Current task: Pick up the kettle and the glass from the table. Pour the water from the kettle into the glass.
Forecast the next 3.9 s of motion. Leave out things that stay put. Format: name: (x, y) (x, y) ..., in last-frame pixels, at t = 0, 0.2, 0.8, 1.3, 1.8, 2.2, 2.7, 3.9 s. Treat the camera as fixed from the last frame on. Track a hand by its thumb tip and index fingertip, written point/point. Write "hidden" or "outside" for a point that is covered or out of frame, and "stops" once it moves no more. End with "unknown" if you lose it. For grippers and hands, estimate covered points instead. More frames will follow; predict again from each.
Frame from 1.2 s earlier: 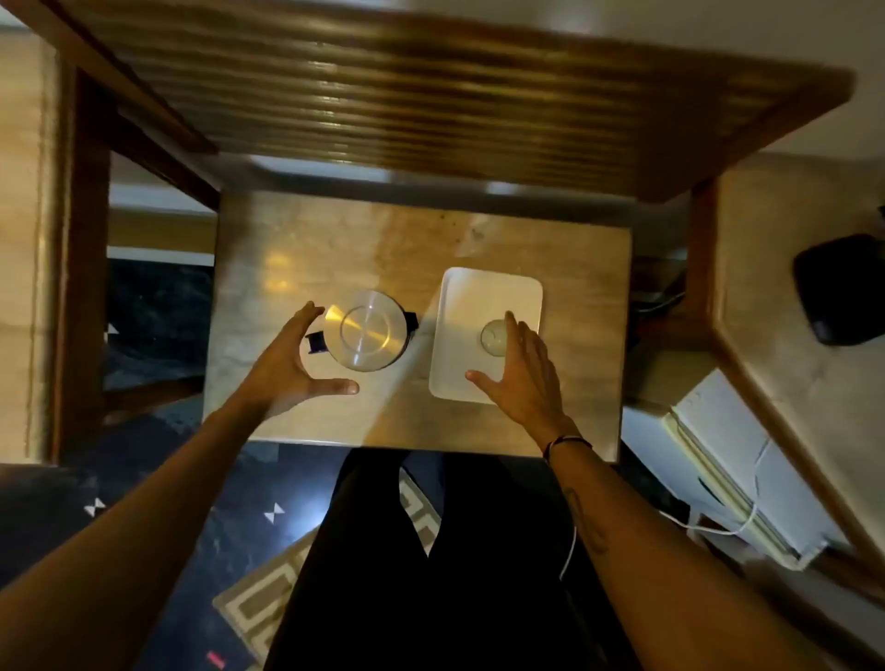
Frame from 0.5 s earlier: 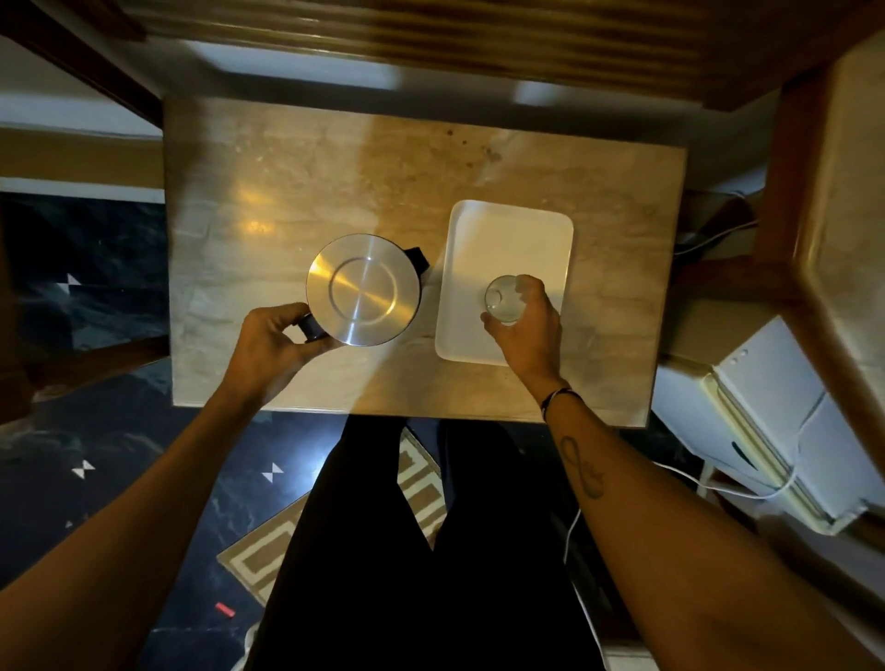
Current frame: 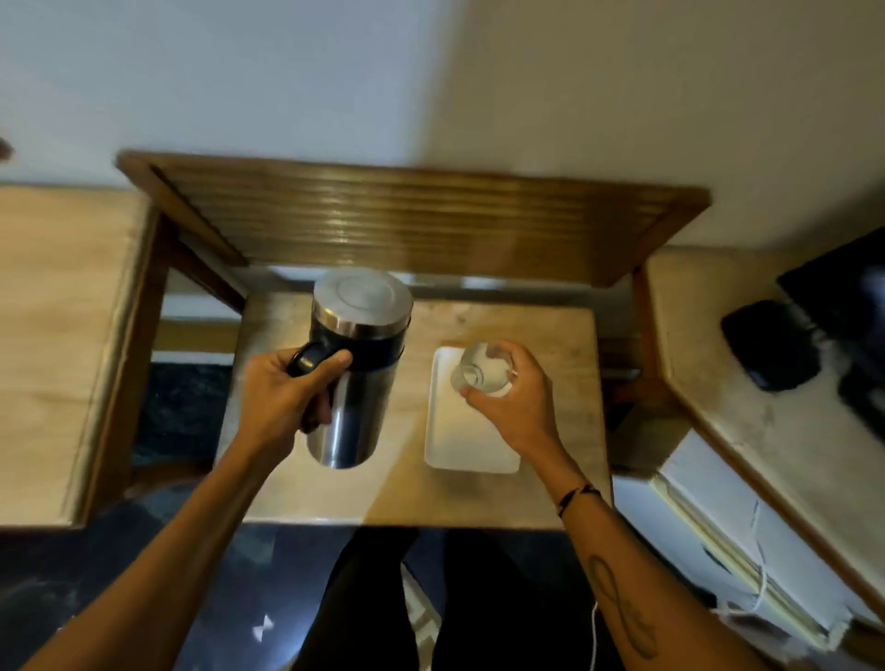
steel kettle with blue band: (354, 371) (320, 277) hidden hidden hidden hidden hidden hidden
clear drinking glass: (481, 371) (506, 292) hidden hidden hidden hidden hidden hidden
left hand: (350, 360)/(326, 396) (246, 195)/(190, 300) unknown
right hand: (466, 391)/(491, 351) (480, 313)/(511, 250) unknown

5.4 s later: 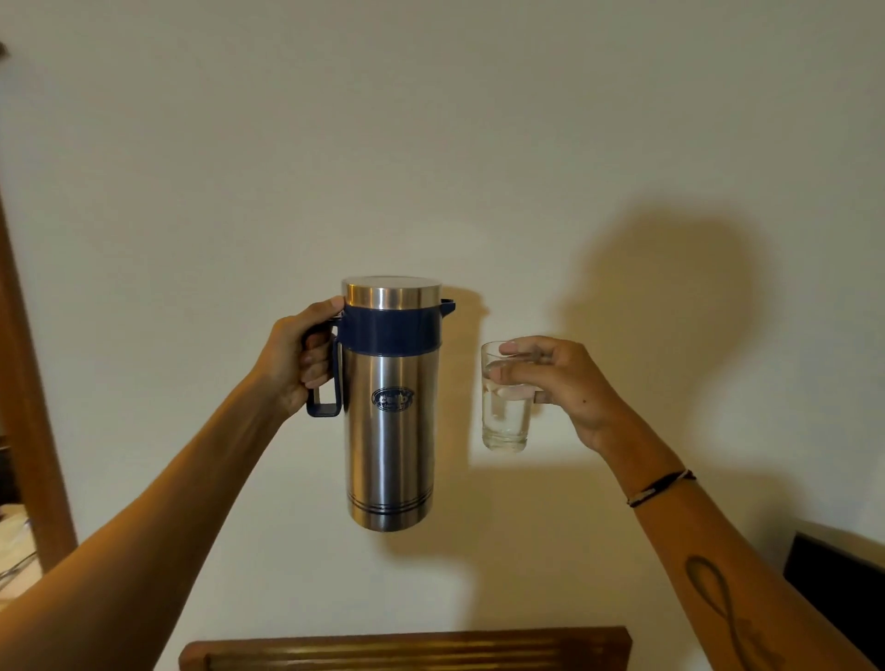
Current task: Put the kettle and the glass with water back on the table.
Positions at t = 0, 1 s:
steel kettle with blue band: (391, 401) outside
clear drinking glass: (507, 396) outside
left hand: (337, 302)/(311, 344) outside
right hand: (490, 379)/(497, 353) outside

